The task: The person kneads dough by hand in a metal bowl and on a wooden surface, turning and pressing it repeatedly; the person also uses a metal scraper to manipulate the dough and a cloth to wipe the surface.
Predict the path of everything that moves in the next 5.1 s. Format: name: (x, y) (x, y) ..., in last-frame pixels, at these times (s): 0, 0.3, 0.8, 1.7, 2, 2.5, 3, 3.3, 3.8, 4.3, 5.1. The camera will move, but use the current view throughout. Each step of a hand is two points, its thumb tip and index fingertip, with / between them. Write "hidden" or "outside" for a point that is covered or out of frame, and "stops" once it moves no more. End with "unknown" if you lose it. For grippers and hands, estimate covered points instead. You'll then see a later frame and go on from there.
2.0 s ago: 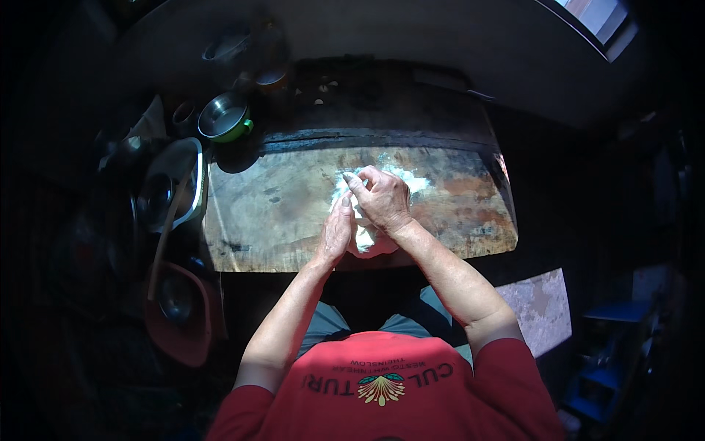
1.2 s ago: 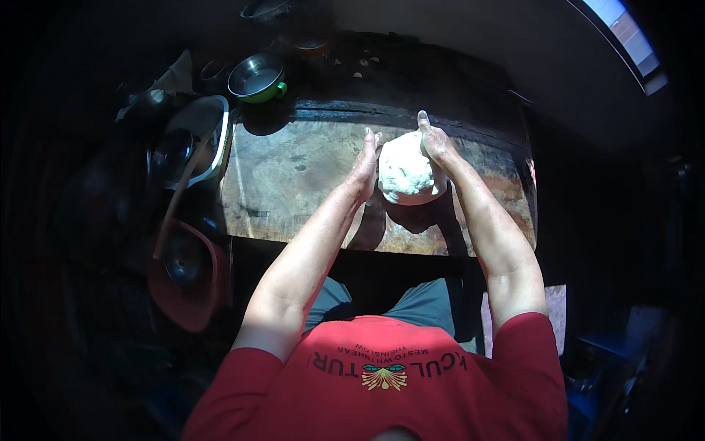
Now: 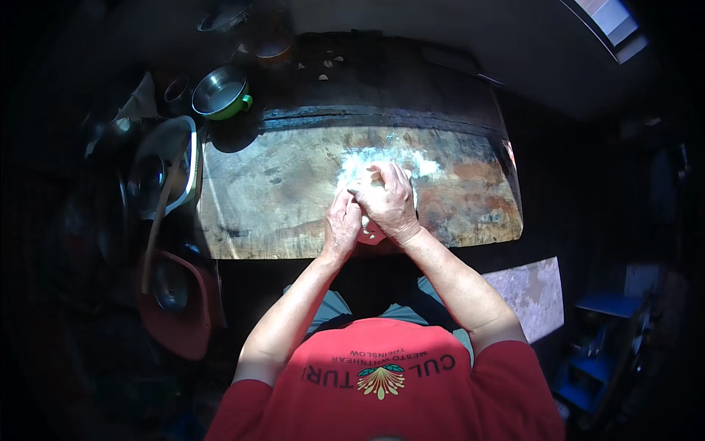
white dough ball: (372, 212) (387, 195) (376, 183) (388, 178) (381, 212) (378, 186) (371, 188) (372, 212) (371, 149) (371, 192) (382, 166)
left hand: (361, 194)/(365, 182) (389, 196)/(371, 174) (347, 153)/(351, 151) (386, 137)/(379, 146) (414, 196)/(400, 187) (412, 163)/(398, 151) (396, 128)/(362, 146) (374, 211)/(361, 181) (376, 110)/(354, 101) (318, 173)/(303, 164) (214, 28)/(211, 30)
right hand: (357, 185)/(369, 167) (394, 176)/(398, 163) (366, 121)/(367, 148) (401, 127)/(401, 140) (415, 209)/(409, 212) (416, 213)/(424, 200) (402, 196)/(397, 171) (387, 252)/(389, 226) (386, 142)/(404, 135) (368, 168)/(385, 150) (377, 123)/(386, 129)

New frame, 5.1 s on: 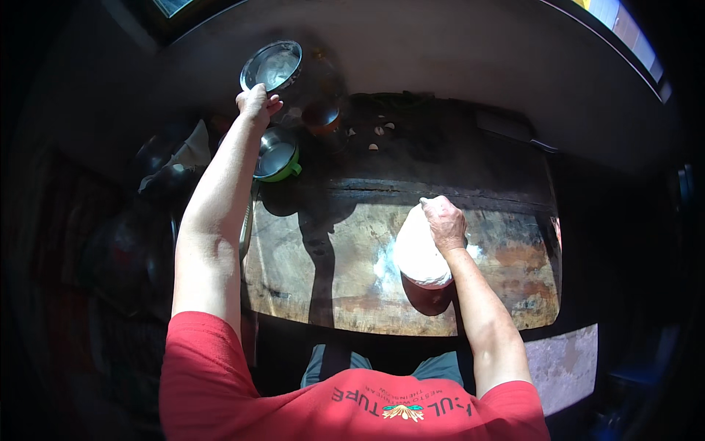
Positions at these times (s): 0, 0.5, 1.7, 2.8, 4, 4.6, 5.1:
white dough ball: (424, 246) (418, 289) (432, 287) (424, 249) (420, 262) (422, 276) (405, 268)
small metal flour bowl: (271, 67) (399, 135) (420, 130) stops
left hand: (263, 87)/(262, 87) (379, 151)/(380, 148) (443, 164)/(440, 162) (410, 201)/(401, 203) (399, 221)/(401, 217) (421, 271)/(415, 250) (387, 226)/(398, 232)
right hand: (423, 202)/(432, 207) (414, 285)/(437, 263) (436, 288)/(445, 271) (429, 220)/(438, 211) (421, 199)/(421, 221) (424, 257)/(431, 246) (407, 210)/(411, 224)

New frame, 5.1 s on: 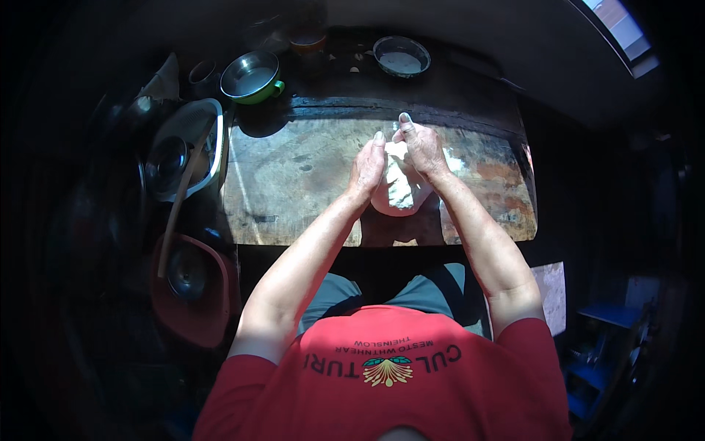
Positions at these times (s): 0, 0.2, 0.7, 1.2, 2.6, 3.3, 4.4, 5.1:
white dough ball: (400, 179) (400, 196) (422, 174) (407, 201) (415, 189) (408, 206) (399, 192) (407, 170)
left hand: (383, 136)/(389, 146) (394, 192)/(391, 176) (420, 128)/(409, 132) (404, 199)/(399, 179) (429, 174)/(418, 157) (432, 195)/(427, 174) (407, 161)/(408, 141) (428, 168)/(426, 141)
right hand: (405, 119)/(403, 138) (395, 184)/(406, 170) (428, 130)/(431, 135) (409, 193)/(415, 175) (432, 168)/(438, 161) (440, 212)/(434, 200) (425, 213)/(430, 185) (442, 221)/(442, 205)

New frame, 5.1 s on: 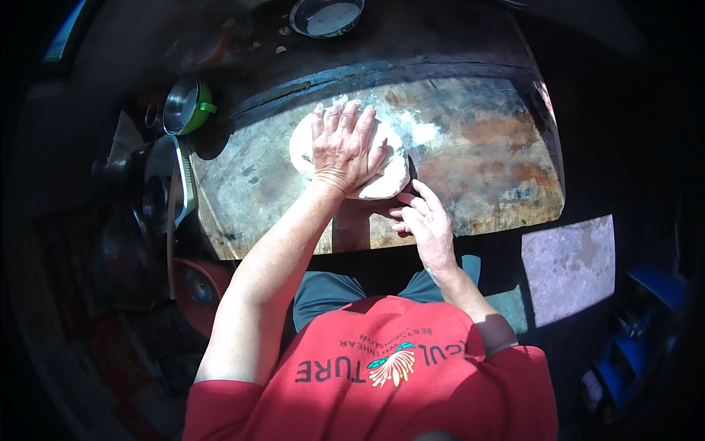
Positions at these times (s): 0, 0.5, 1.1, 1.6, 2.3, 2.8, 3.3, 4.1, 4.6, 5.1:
white dough ball: (351, 154) (359, 120) (334, 223) (342, 173) (334, 143) (338, 141) (343, 135) (364, 180) (373, 157) (361, 168)
left hand: (381, 144)/(369, 110) (377, 77)/(354, 74) (331, 193)/(325, 171) (357, 148)/(340, 127) (174, 116)/(170, 111) (132, 139)/(139, 136) (242, 255)/(233, 241) (328, 188)/(326, 164) (363, 132)/(345, 114) (314, 122)/(325, 117)
right hand: (407, 211)/(414, 184) (392, 131)/(387, 130) (363, 242)/(346, 229) (372, 164)/(384, 138) (353, 147)/(367, 114) (352, 149)/(371, 109) (356, 142)/(373, 102) (369, 157)/(393, 135) (369, 109)/(383, 114) (341, 102)/(363, 128)

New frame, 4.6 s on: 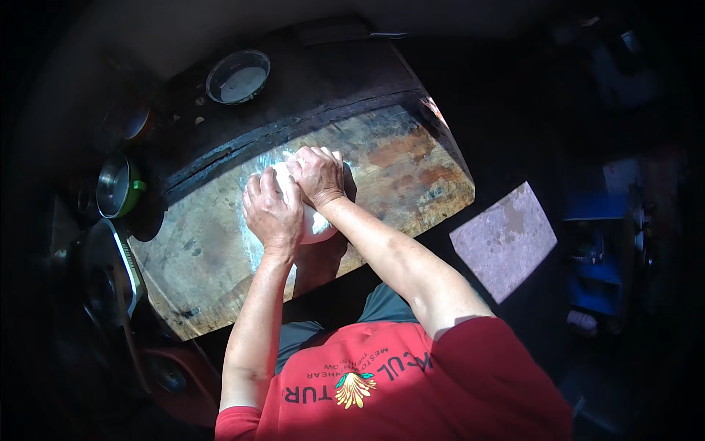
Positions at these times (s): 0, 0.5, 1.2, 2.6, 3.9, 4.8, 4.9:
white dough ball: (301, 201) (294, 207) (303, 210) (298, 178) (320, 207) (312, 215) (314, 216)
off-white cloth: (61, 226) (61, 226) (61, 226) (61, 226) (60, 224) (160, 254) (163, 235)
left hand: (289, 179)/(269, 168) (246, 179)/(251, 175) (300, 181)/(285, 169) (265, 137)/(263, 142) (52, 234)/(56, 232) (191, 264)/(180, 253) (194, 241)/(186, 231)
right hand: (288, 160)/(300, 161) (269, 155)/(287, 176) (306, 158)/(310, 154) (291, 123)/(302, 141) (325, 168)/(327, 167) stops

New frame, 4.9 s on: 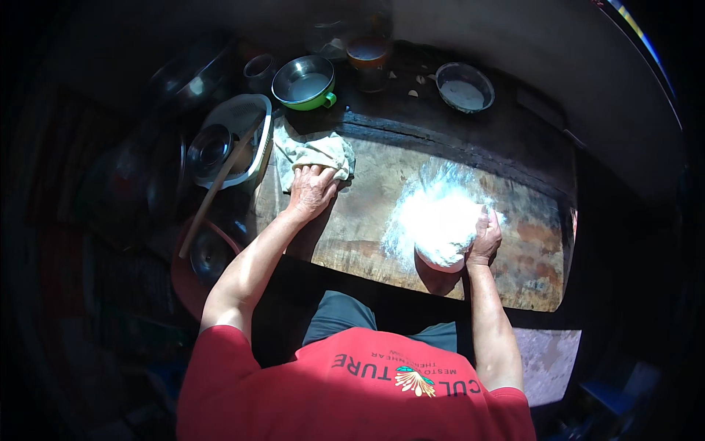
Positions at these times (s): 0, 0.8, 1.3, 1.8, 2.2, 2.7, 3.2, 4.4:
off-white cloth: (315, 155) (280, 190) (502, 334) (546, 217) (561, 205) (492, 321) (360, 332) (161, 107)
left hand: (338, 182)/(337, 168) (288, 207)/(287, 198) (487, 350)/(489, 324) (436, 272)/(448, 259) (417, 293)/(430, 281) (459, 344)/(471, 313) (272, 328)/(273, 309) (249, 256)/(243, 231)
right hand: (483, 209)/(480, 210) (483, 201)/(479, 200) (492, 334)/(506, 315) (537, 225)/(548, 202) (558, 219)/(568, 215) (487, 339)/(490, 329) (466, 318)/(443, 304) (422, 235)/(421, 222)

